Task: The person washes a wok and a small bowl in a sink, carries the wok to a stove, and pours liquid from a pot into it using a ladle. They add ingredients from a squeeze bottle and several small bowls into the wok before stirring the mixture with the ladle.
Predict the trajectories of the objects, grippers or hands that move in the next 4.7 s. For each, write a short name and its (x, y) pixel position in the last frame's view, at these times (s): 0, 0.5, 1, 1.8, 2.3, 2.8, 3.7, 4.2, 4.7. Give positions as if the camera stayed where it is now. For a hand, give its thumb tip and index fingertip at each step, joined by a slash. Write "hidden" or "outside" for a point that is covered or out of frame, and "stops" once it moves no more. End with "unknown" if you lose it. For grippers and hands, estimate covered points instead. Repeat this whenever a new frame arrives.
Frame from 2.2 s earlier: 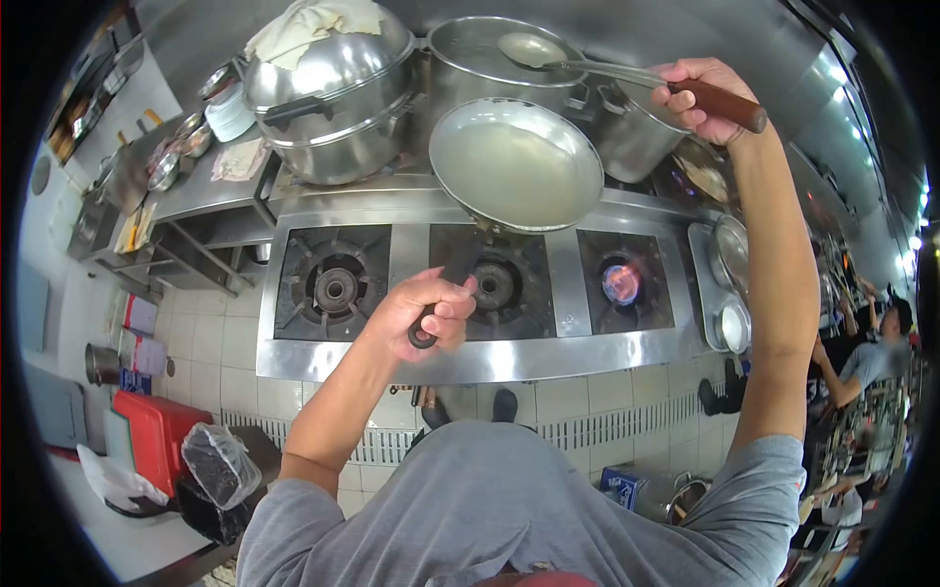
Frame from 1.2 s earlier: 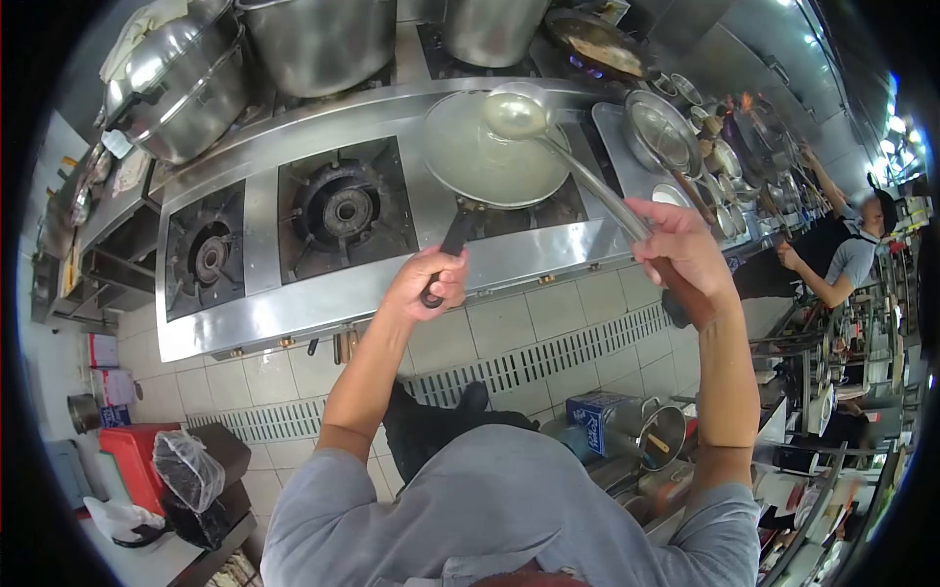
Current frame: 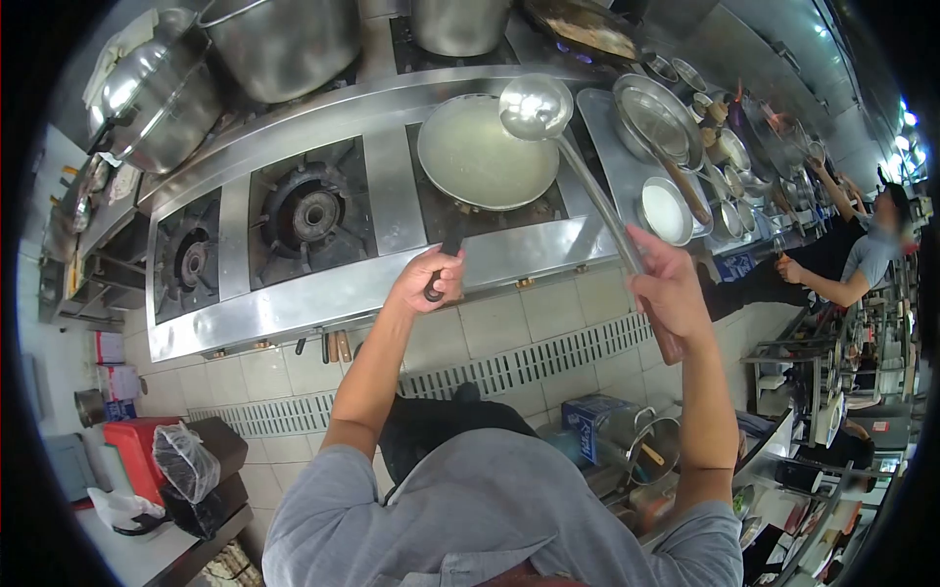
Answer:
steel ladle with wooden handle: (602, 208) (600, 212) (591, 224) (576, 226) (398, 37) outside outside outside outside
left hand: (458, 257)/(455, 257) (439, 323)/(448, 330) (467, 294)/(466, 294) (384, 388)/(377, 375) (297, 363)/(303, 350) (205, 338)/(221, 328) (419, 582)/(427, 581) outside outside
right hand: (631, 284)/(627, 232) (627, 290)/(623, 239) (616, 315)/(619, 259) (594, 310)/(600, 259) (431, 107)/(477, 61) outside outside outside outside

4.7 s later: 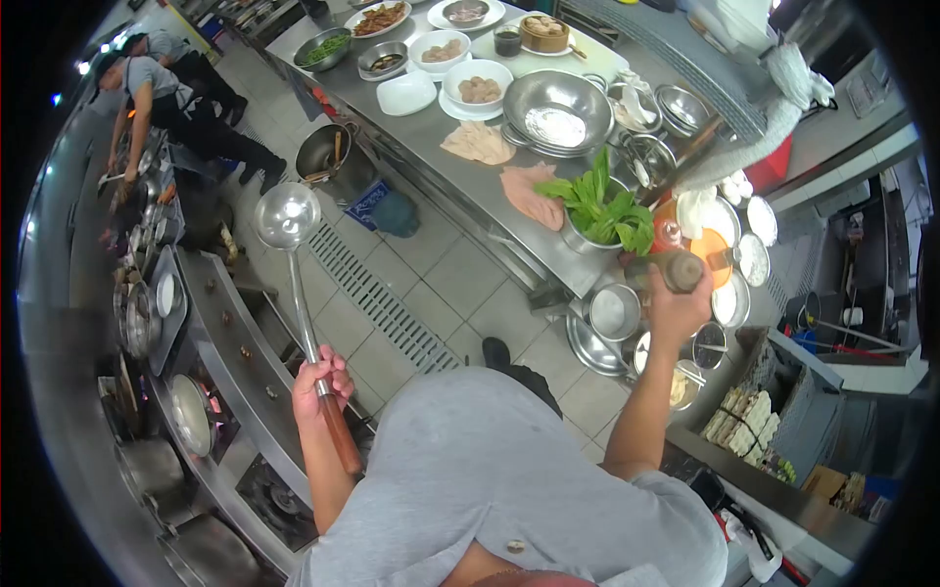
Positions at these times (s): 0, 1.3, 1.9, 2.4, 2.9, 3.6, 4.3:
steel ladle with wooden handle: (305, 326) (209, 426) (209, 475) (199, 457) (201, 452) (204, 461) (197, 460)
sauce squeeze bottle with yellow label: (674, 276) (275, 297) (164, 417) (159, 395) (160, 387) (155, 396) (160, 383)
left hand: (323, 362)/(325, 358) (238, 447)/(238, 446) (227, 480)/(228, 482) (215, 459)/(219, 465) (214, 453)/(219, 458) (213, 458)/(219, 464) (203, 453)/(209, 459)
right hand: (655, 268)/(699, 260) (338, 304)/(329, 267) (178, 411)/(177, 400) (175, 392)/(176, 385) (174, 386)/(175, 380) (174, 391)/(163, 384) (174, 379)/(171, 372)

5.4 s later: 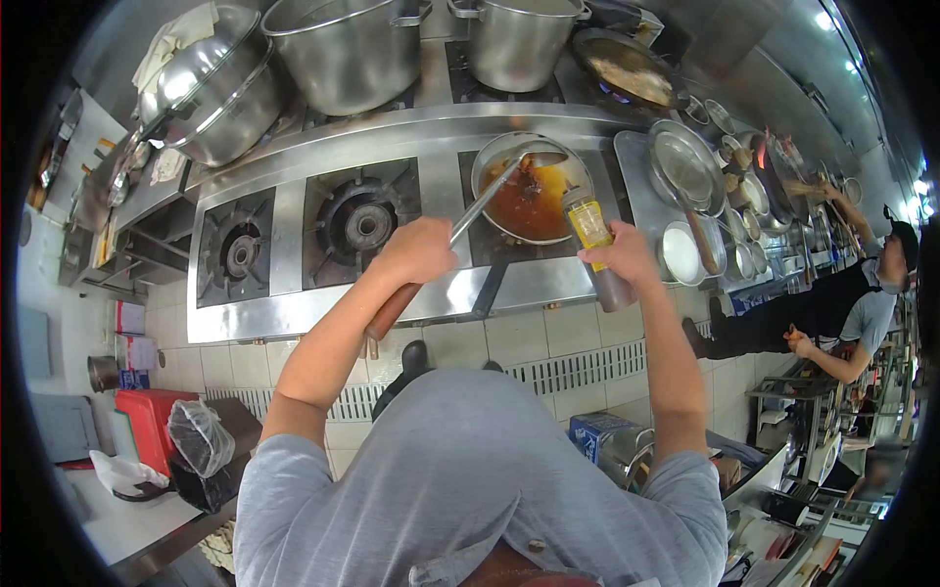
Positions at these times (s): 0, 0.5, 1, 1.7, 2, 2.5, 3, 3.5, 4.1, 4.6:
steel ladle with wooden handle: (463, 225) (462, 224) (465, 242) (466, 244) (463, 237) (453, 224) (472, 240) (466, 224) stops
sauce squeeze bottle with yellow label: (596, 247) (597, 246) (607, 255) (608, 246) (604, 249) (613, 248) (619, 255) (615, 251) stops
left hand: (447, 256)/(437, 244) (456, 246)/(450, 248) (461, 262)/(457, 264) (450, 274)/(442, 267) (446, 263)/(433, 253) (450, 248)/(439, 250) (467, 254)/(463, 259) (455, 257)/(446, 254) (452, 266)/(440, 256) (451, 259)/(439, 250)
right hand: (585, 258)/(603, 235) (581, 265)/(607, 232) (590, 268)/(611, 241) (594, 248)/(604, 236) (594, 256)/(608, 236) (595, 261)/(624, 235) (600, 269)/(629, 239) (603, 266)/(623, 236) (600, 244)/(610, 231) (601, 256)/(612, 236)

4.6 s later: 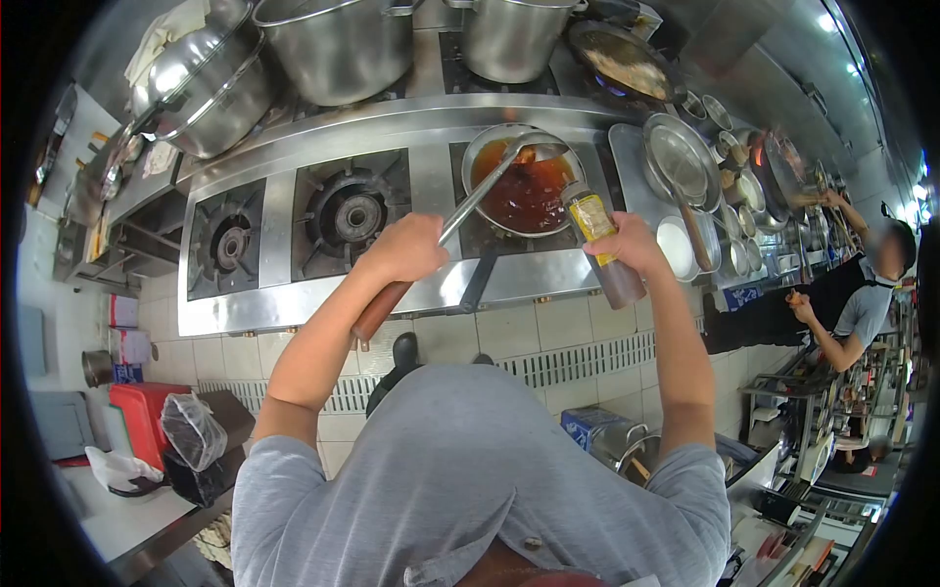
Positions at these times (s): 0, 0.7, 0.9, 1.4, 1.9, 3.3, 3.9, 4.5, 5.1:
steel ladle with wooden handle: (454, 223) (458, 225) (461, 233) (459, 218) (464, 220) (407, 174) (412, 357) (386, 552) (346, 545)
sauce squeeze bottle with yellow label: (601, 242) (605, 247) (606, 250) (611, 243) (606, 234) (497, 534) outside outside outside
left hand: (437, 251)/(426, 241) (451, 236)/(448, 240) (455, 246)/(450, 250) (451, 255)/(442, 252) (446, 251)/(433, 243) (391, 201)/(398, 196) (362, 335)/(370, 345) (358, 539)/(358, 541) (331, 536)/(340, 533)
right hand: (592, 250)/(603, 230) (588, 264)/(617, 230) (590, 267)/(618, 233) (597, 258)/(616, 227) (596, 238)/(604, 225) (469, 522)/(513, 540) outside outside outside

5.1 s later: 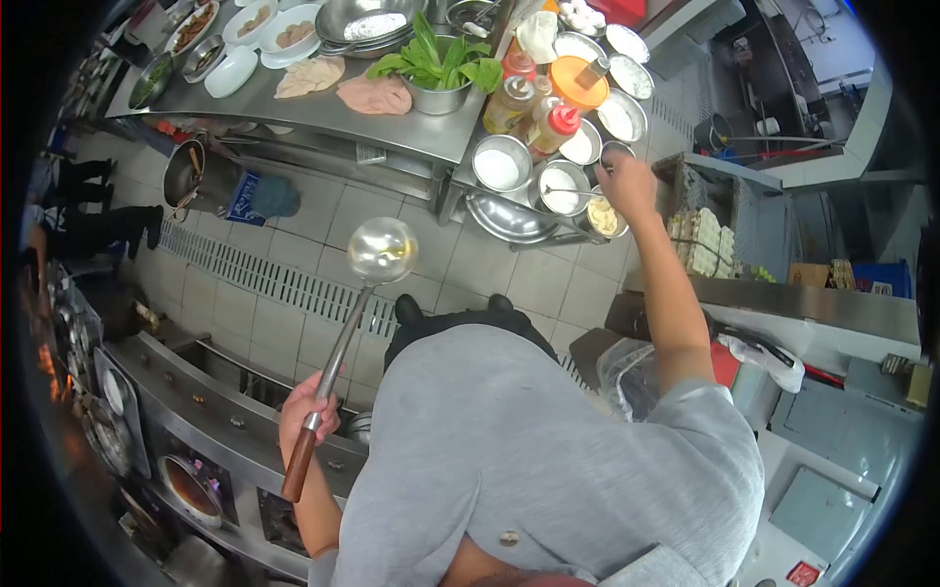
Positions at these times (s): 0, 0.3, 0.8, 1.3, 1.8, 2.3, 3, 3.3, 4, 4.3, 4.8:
steel ladle with wooden handle: (338, 352) (428, 354) (506, 351) (516, 352) (520, 346) (523, 343) (534, 337) (546, 346) (565, 345) (574, 341) (561, 346)
small metal spoon: (574, 191) (575, 202) (592, 195) (587, 203) (598, 202) (587, 200) (609, 199) (633, 216) (638, 220) (643, 217) (624, 215)
left hand: (321, 400)/(340, 369) (414, 404)/(429, 368) (510, 398)/(505, 362) (517, 397)/(516, 360) (518, 388)/(522, 355) (523, 388)/(523, 353) (535, 384)/(531, 348) (544, 399)/(541, 363) (561, 394)/(561, 360) (570, 386)/(570, 355) (561, 394)/(555, 360)
right hand: (600, 170)/(611, 167) (595, 206)/(602, 201) (617, 205)/(613, 207) (605, 206)/(599, 203) (619, 210)/(615, 206) (606, 201)/(602, 200) (636, 207)/(630, 204) (659, 223)/(655, 223) (658, 227)/(653, 226) (666, 225)/(661, 224) (645, 221)/(643, 219)

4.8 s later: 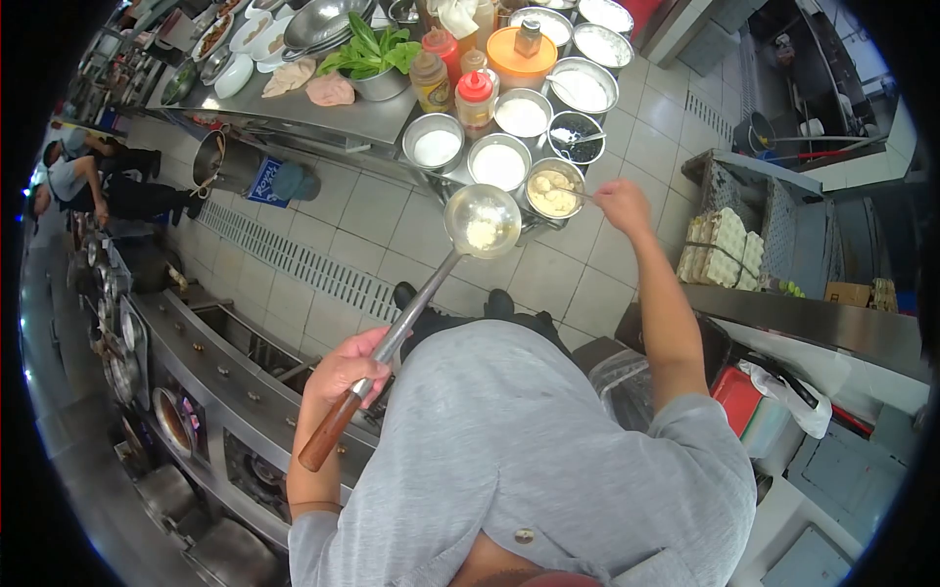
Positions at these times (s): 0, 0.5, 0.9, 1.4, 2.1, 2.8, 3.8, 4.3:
steel ladle with wooden handle: (407, 318) (426, 298) (354, 330) (171, 314) (131, 370) (136, 391) (140, 395) (134, 387)
small metal spoon: (568, 191) (588, 190) hidden hidden hidden hidden hidden hidden
left hand: (387, 368)/(409, 335) (403, 343)/(428, 315) (349, 362)/(375, 337) (183, 299)/(194, 291) (267, 402)/(278, 405) (342, 368)/(353, 360) (343, 375)/(350, 366) (348, 384)/(356, 375)
right hand: (600, 199)/(600, 198) (621, 202)/(619, 203) (599, 204)/(606, 180) (177, 335)/(188, 337) (136, 347)/(136, 352) (132, 369)/(135, 371) (132, 376)/(139, 380) (132, 357)/(129, 366)

